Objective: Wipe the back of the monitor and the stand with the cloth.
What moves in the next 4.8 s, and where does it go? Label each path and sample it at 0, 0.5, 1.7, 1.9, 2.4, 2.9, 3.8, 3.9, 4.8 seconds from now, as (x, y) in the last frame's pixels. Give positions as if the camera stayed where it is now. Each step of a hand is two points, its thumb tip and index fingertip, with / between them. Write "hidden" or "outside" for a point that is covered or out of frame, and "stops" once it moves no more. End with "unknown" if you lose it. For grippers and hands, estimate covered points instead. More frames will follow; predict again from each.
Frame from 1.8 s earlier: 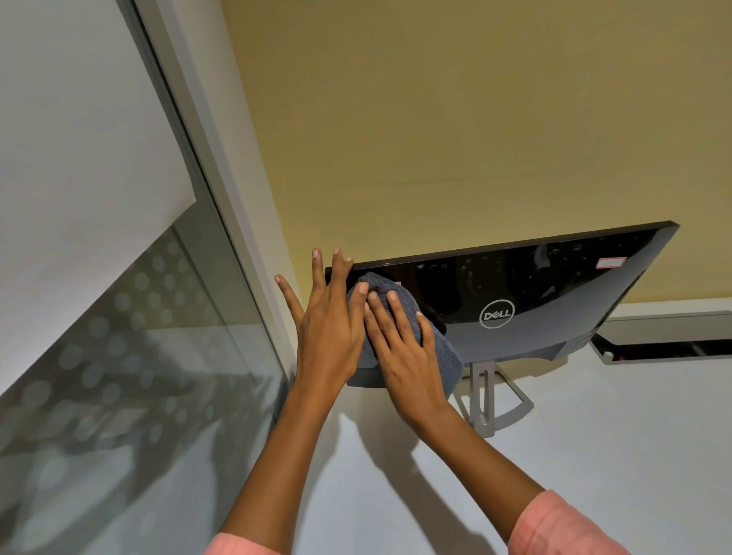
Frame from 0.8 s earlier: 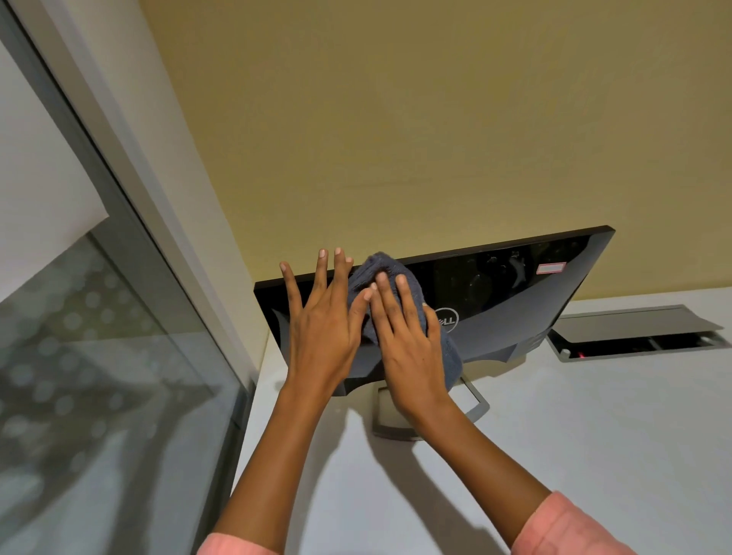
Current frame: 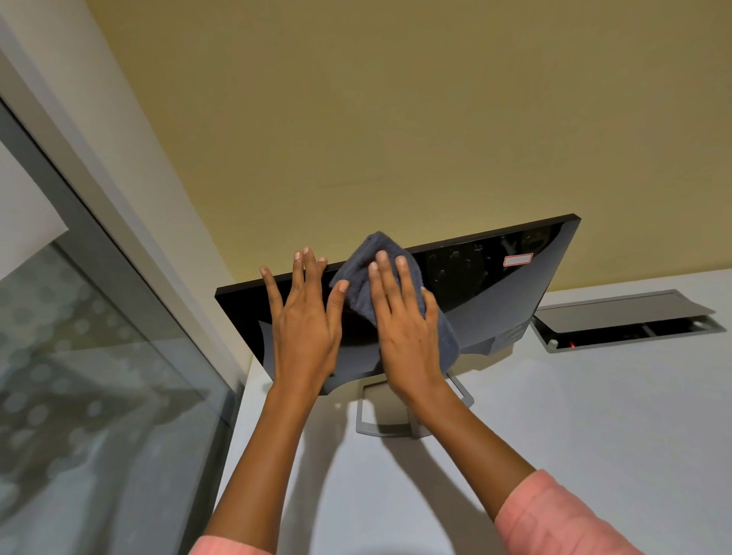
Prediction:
blue-grey cloth: (396, 300) (414, 330) (442, 292) (467, 281) (457, 312) (494, 262) (517, 255) (521, 275) (517, 317)
left hand: (344, 279)/(304, 245) (372, 281)/(345, 243) (417, 269)/(389, 232) (416, 268)/(389, 233) (442, 260)/(419, 219) (460, 259)/(440, 232) (480, 253)/(473, 226) (479, 253)/(475, 225) (470, 258)/(473, 229)
right hand: (398, 314)/(387, 262) (407, 360)/(401, 304) (439, 314)/(425, 264) (475, 301)/(464, 244) (428, 328)/(434, 282) (488, 303)/(518, 242) (513, 304)/(548, 239) (514, 310)/(554, 252) (515, 320)/(547, 288)

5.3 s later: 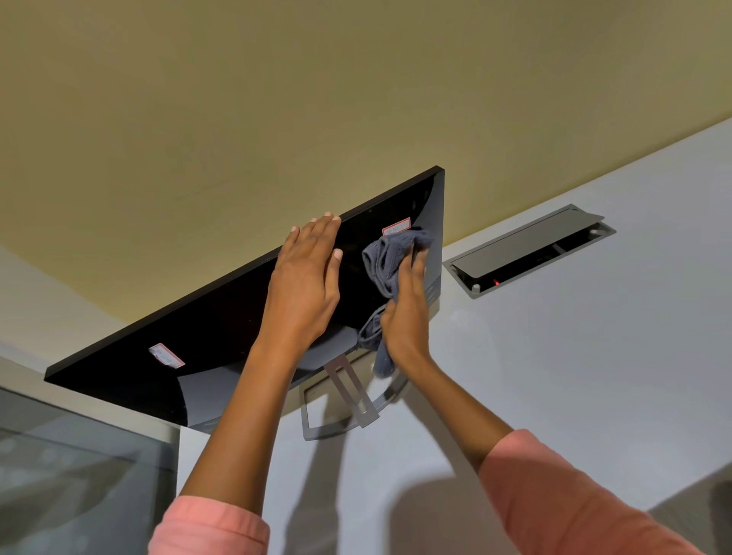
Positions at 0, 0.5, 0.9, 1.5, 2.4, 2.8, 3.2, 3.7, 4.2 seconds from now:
blue-grey cloth: (390, 286) (404, 329) (369, 320) (386, 327) (392, 334) (351, 315) (385, 303) (343, 346) (335, 327)
left hand: (333, 248)/(332, 212) (331, 253)/(332, 213) (326, 256)/(330, 212) (281, 286)/(276, 241) (255, 299)/(251, 252) (229, 315)/(223, 269) (171, 346)/(143, 307) (147, 371)/(110, 331) (77, 430)/(33, 367)
right hand: (391, 298)/(405, 244) (403, 325)/(423, 291) (377, 332)/(388, 277) (375, 374)/(371, 325) (399, 363)/(358, 326) (340, 325)/(289, 321) (375, 309)/(330, 307) (330, 374)/(284, 376) (323, 342)/(277, 346)

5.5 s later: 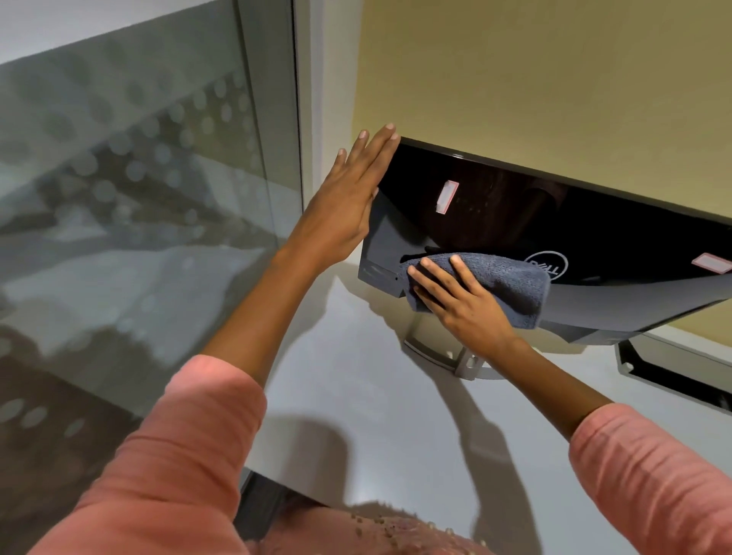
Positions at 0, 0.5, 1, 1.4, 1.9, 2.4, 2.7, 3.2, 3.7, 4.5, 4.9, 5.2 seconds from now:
blue-grey cloth: (478, 287) (488, 257) (433, 267) (443, 254) (435, 295) (411, 283) (437, 310) (418, 298) (409, 301) (391, 308) (399, 306) (428, 326)
left hand: (368, 182)/(392, 131) (338, 219)/(340, 172) (348, 298)/(342, 257) (356, 311)/(351, 274) (338, 328)/(330, 291) (346, 335)/(341, 310) (346, 329)/(343, 309) (346, 344)/(353, 321) (352, 364)/(373, 326) (347, 307)/(395, 271) (360, 325)/(408, 292) (359, 331)/(403, 297)
right hand: (440, 298)/(415, 272) (454, 255)/(428, 228) (406, 279)/(378, 251) (416, 257)/(388, 228) (409, 310)/(388, 286) (384, 297)/(364, 271) (408, 325)/(396, 302) (392, 311)/(373, 282) (387, 312)/(372, 282) (393, 304)/(407, 294) (395, 313)/(406, 294) (445, 322)/(450, 311)

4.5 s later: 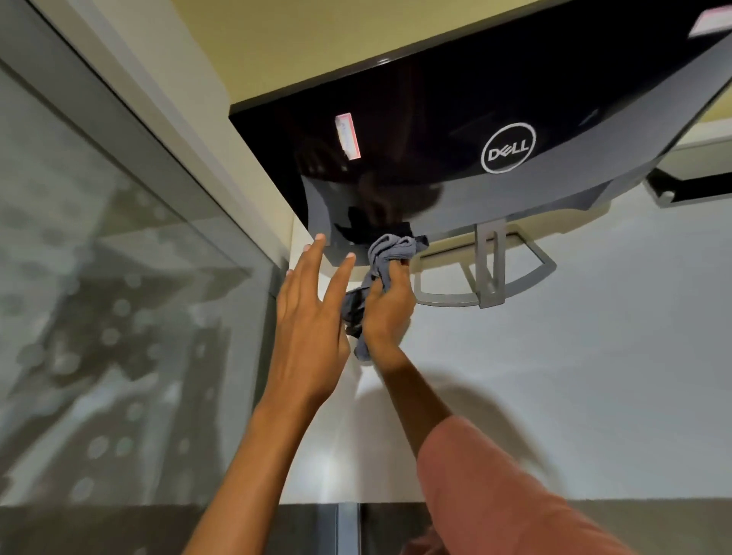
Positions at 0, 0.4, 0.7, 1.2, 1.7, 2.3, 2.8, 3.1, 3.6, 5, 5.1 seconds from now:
blue-grey cloth: (377, 280) (387, 273) (428, 276) (381, 277) (424, 273) (533, 240) (503, 183) (538, 218) (495, 239) (511, 250) (513, 249)
left hand: (321, 311)/(345, 249) (347, 321)/(374, 261) (350, 328)/(374, 269) (363, 322)/(389, 262) (372, 326)/(404, 265) (433, 203)/(481, 134) (488, 155)/(541, 76) (524, 114)/(562, 35) (541, 107)/(588, 24) (607, 83)/outside (608, 83)/outside
right hand: (377, 276)/(387, 257) (387, 282)/(388, 257) (442, 263)/(443, 248) (378, 283)/(381, 258) (434, 256)/(445, 227) (543, 246)/(597, 203) (469, 226)/(538, 163) (528, 220)/(579, 188) (452, 295)/(489, 234) (531, 257)/(518, 249) (535, 249)/(529, 235)

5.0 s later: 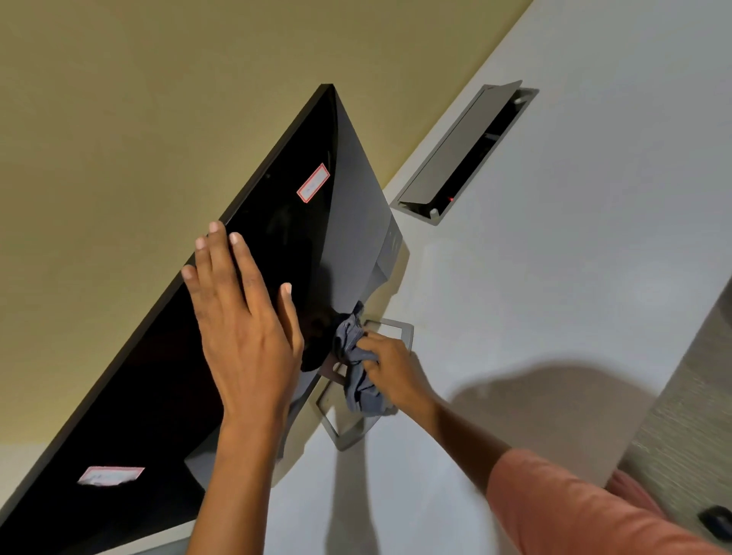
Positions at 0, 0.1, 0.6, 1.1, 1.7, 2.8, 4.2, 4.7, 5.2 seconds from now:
blue-grey cloth: (359, 366) (361, 362) (368, 319) (403, 265) (402, 261) (424, 344) (357, 406) (352, 406) (346, 407)
left hand: (276, 276)/(224, 235) (277, 277)/(227, 235) (285, 275)/(235, 232) (287, 270)/(240, 231) (295, 271)/(248, 226) (290, 270)/(241, 229) (168, 387)/(82, 368) (176, 391)/(86, 367) (176, 390)/(85, 367)
right hand: (377, 358)/(363, 360) (374, 349)/(362, 340) (367, 328)/(363, 310) (407, 253)/(404, 229) (408, 244)/(398, 218) (404, 380)/(388, 327) (352, 425)/(330, 369) unknown

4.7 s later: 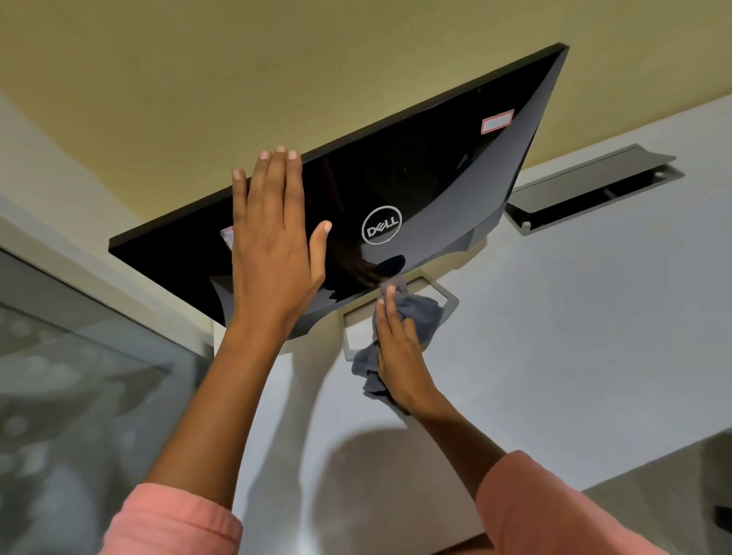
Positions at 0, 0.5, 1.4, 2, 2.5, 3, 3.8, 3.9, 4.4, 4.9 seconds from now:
blue-grey cloth: (397, 323) (396, 318) (393, 313) (398, 317) (398, 346) (408, 372) (359, 367) (366, 372) (408, 374) (450, 334)
left hand: (321, 211)/(283, 149) (320, 211)/(283, 148) (319, 213)/(282, 152) (321, 212)/(282, 152) (322, 210)/(282, 152) (326, 211)/(284, 154) (322, 213)/(285, 154) (321, 214)/(286, 154) (323, 207)/(285, 155) (407, 178)/(352, 121)

